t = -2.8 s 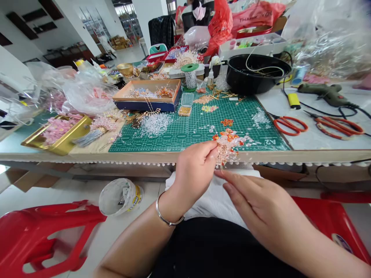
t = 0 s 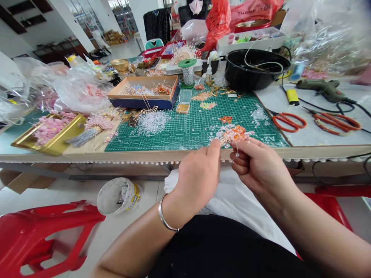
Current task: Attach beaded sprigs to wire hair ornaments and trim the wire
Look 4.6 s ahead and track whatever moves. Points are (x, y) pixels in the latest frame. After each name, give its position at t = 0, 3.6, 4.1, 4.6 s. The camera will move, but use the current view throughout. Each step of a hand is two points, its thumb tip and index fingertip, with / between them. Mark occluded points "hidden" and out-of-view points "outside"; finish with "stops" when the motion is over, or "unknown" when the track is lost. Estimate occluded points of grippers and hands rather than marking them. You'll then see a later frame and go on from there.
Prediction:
orange and clear beaded hair ornament: (231, 137) hidden (246, 222) (240, 160)

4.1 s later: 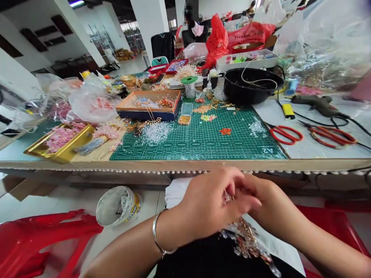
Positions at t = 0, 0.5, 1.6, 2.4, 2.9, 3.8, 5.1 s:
orange and clear beaded hair ornament: (243, 234) (237, 171) (229, 177) (220, 90) (249, 50) (274, 71) (236, 129)
red-handled wire cutters: (326, 135) (326, 135) (326, 135) (321, 128) (337, 89) (329, 73) (265, 114)
left hand: (258, 201)/(242, 184) (232, 182)/(233, 203) (229, 180)/(224, 182) (217, 86)/(212, 94) (247, 47)/(240, 56) (270, 70)/(262, 79) (234, 131)/(227, 134)
right hand: (234, 194)/(236, 201) (238, 188)/(241, 194) (236, 184)/(232, 187) (320, 127)/(329, 130) (317, 87)/(310, 85) (311, 84)/(296, 86) (245, 143)/(244, 136)

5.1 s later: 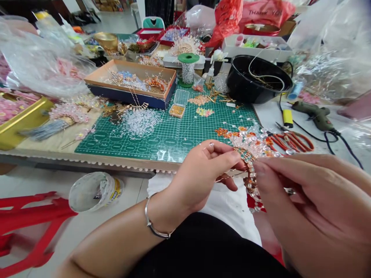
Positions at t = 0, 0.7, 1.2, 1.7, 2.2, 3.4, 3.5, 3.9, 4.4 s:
orange and clear beaded hair ornament: (249, 153) (249, 154) (252, 154) (253, 154) (252, 154) (243, 154) (242, 154) (248, 152) (282, 212)
left hand: (245, 154)/(234, 155) (245, 157)/(231, 158) (249, 157)/(233, 158) (252, 157)/(234, 160) (252, 158)/(234, 160) (244, 155)/(233, 159) (243, 155)/(233, 158) (241, 162)/(243, 163) (265, 202)/(265, 209)
right hand: (259, 175)/(262, 169) (255, 174)/(261, 180) (260, 172)/(262, 177) (260, 169)/(261, 176) unknown

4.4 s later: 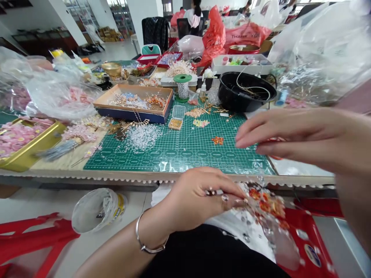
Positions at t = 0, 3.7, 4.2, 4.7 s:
orange and clear beaded hair ornament: (264, 207) (256, 75) stops
red-handled wire cutters: hidden (279, 110) (271, 105) (265, 101)
left hand: (250, 200)/(251, 206) (254, 79)/(249, 85) (254, 78)/(249, 83) (254, 71)/(248, 80)

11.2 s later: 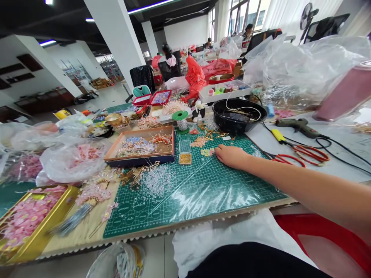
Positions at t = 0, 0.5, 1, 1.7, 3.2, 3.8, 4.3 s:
small pile of orange beads: (214, 151) (220, 150) (225, 148) stops
pale pink beaded hair ornament: hidden hidden hidden (131, 141) (110, 128) (108, 122) (135, 131)
right hand: (217, 160)/(217, 153) (217, 150)/(219, 145) (220, 164)/(219, 162) (221, 183)/(218, 179) (221, 181)/(218, 179) (221, 181)/(218, 178) (222, 179)/(219, 176)

